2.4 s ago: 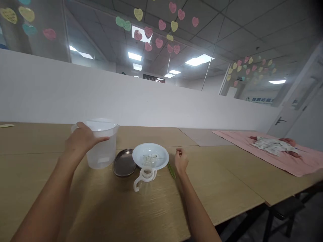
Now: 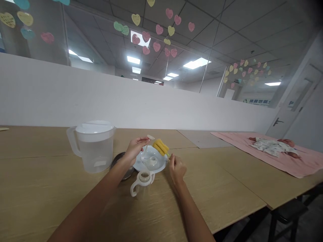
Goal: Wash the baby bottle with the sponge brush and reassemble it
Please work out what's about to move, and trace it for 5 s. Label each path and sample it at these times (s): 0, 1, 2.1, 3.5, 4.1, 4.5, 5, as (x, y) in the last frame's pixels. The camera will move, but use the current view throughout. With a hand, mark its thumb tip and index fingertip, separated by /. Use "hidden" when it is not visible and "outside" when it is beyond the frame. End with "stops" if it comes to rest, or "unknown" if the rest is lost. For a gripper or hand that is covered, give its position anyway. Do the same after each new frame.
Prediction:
yellow sponge brush with green handle: (164, 151) (165, 147) (157, 153) (161, 152) stops
clear silicone nipple: (150, 138) (150, 142) (146, 138) (135, 150) (149, 149) (148, 151) (146, 157)
thin straw with white weight: (144, 149) (144, 156) (140, 152) (129, 159) hidden hidden hidden
left hand: (151, 140)/(148, 139) (154, 143)/(149, 142) (147, 141)/(140, 140) (140, 156)/(137, 153) (150, 150)/(145, 147) (150, 159)/(154, 155) (143, 157)/(148, 160)

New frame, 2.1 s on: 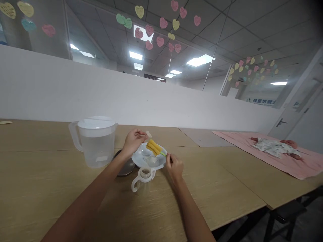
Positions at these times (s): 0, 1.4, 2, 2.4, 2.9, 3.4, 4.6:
yellow sponge brush with green handle: (158, 150) (162, 149) stops
clear silicone nipple: (148, 135) (136, 146) (151, 145) (149, 147) (147, 154) hidden hidden
thin straw with white weight: (141, 149) (131, 155) hidden hidden hidden hidden hidden
left hand: (149, 137)/(142, 137) (141, 152)/(139, 150) (152, 147)/(147, 143) (151, 156)/(156, 152) (144, 153)/(149, 156) (145, 159)/(144, 161) (149, 164)/(150, 151)
right hand: (169, 154)/(167, 161) (174, 153)/(171, 160) stops

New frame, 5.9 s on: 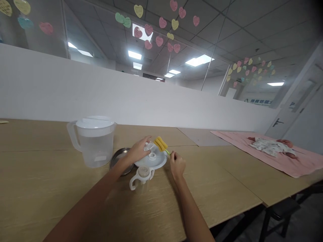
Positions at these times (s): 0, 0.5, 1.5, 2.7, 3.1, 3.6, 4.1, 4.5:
yellow sponge brush with green handle: (164, 147) (158, 150) (158, 149) (158, 149) (158, 149) (161, 146) stops
thin straw with white weight: hidden hidden hidden hidden hidden hidden (141, 157) (126, 150)
clear dome bottle cap: (149, 147) (152, 146) (150, 146) (151, 146) (151, 146) (155, 142) stops
left hand: (150, 151)/(152, 138) (151, 151)/(157, 138) (154, 155)/(157, 145) (156, 153)/(157, 144) (157, 151)/(156, 145) (149, 150)/(143, 138) (148, 160)/(150, 156) (131, 132)/(131, 131)
right hand: (174, 152)/(171, 159) (168, 155)/(166, 158) stops

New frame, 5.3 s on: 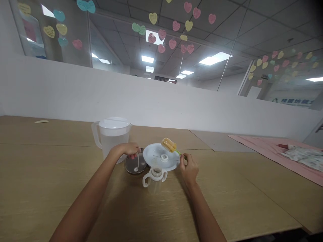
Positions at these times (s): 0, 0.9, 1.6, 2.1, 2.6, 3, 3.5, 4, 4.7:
yellow sponge brush with green handle: (173, 148) (170, 149) (173, 146) (174, 146) (175, 145) (174, 145) (173, 146) (170, 153) (169, 154)
clear silicone nipple: hidden hidden hidden hidden hidden (155, 154) (157, 147) (162, 141) (138, 153)
clear dome bottle cap: (167, 143) (164, 145) (139, 150) (134, 154) (137, 154) hidden hidden hidden hidden
left hand: (140, 153)/(139, 158) (159, 146)/(161, 140) (141, 152)/(142, 146) (135, 160)/(137, 152) (138, 159)/(138, 157) (154, 154)/(155, 154) (155, 150)/(158, 149) (160, 138)/(161, 137) (137, 151)/(138, 153)

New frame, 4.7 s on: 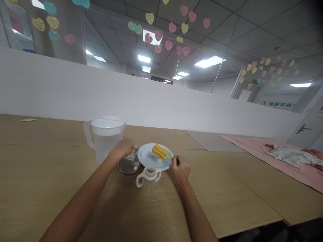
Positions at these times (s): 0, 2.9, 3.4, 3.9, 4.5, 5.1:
white screw collar ring: (158, 159) (158, 159) (157, 160) (153, 146) (147, 140) (131, 162)
left hand: (131, 152)/(132, 153) (158, 164)/(161, 158) (158, 166)/(156, 165) (155, 150)/(157, 151) (147, 143)/(146, 144) (133, 164)/(134, 159)

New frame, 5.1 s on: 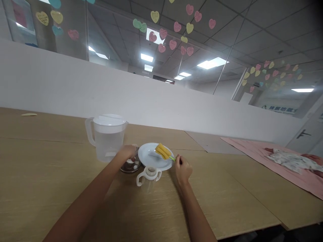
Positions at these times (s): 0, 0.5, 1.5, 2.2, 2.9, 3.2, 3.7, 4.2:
yellow sponge brush with green handle: (166, 154) (167, 154) (188, 143) (180, 144) (167, 153) stops
clear baby bottle with white handles: (150, 178) (150, 178) (156, 171) (153, 139) (148, 142) (150, 140) (152, 144) (149, 143)
left hand: (134, 162)/(135, 157) (130, 160)/(133, 157) (155, 174)/(163, 162) (159, 144)/(157, 131) (153, 147)/(159, 140) (154, 145)/(161, 142) (158, 148)/(164, 147) (154, 146)/(160, 144)
right hand: (179, 155)/(177, 163) (179, 156)/(177, 163) (186, 156)/(184, 152) (187, 155)/(178, 158) (181, 154)/(178, 162) (181, 155)/(178, 163) (177, 155)/(175, 162) (181, 156)/(179, 161)

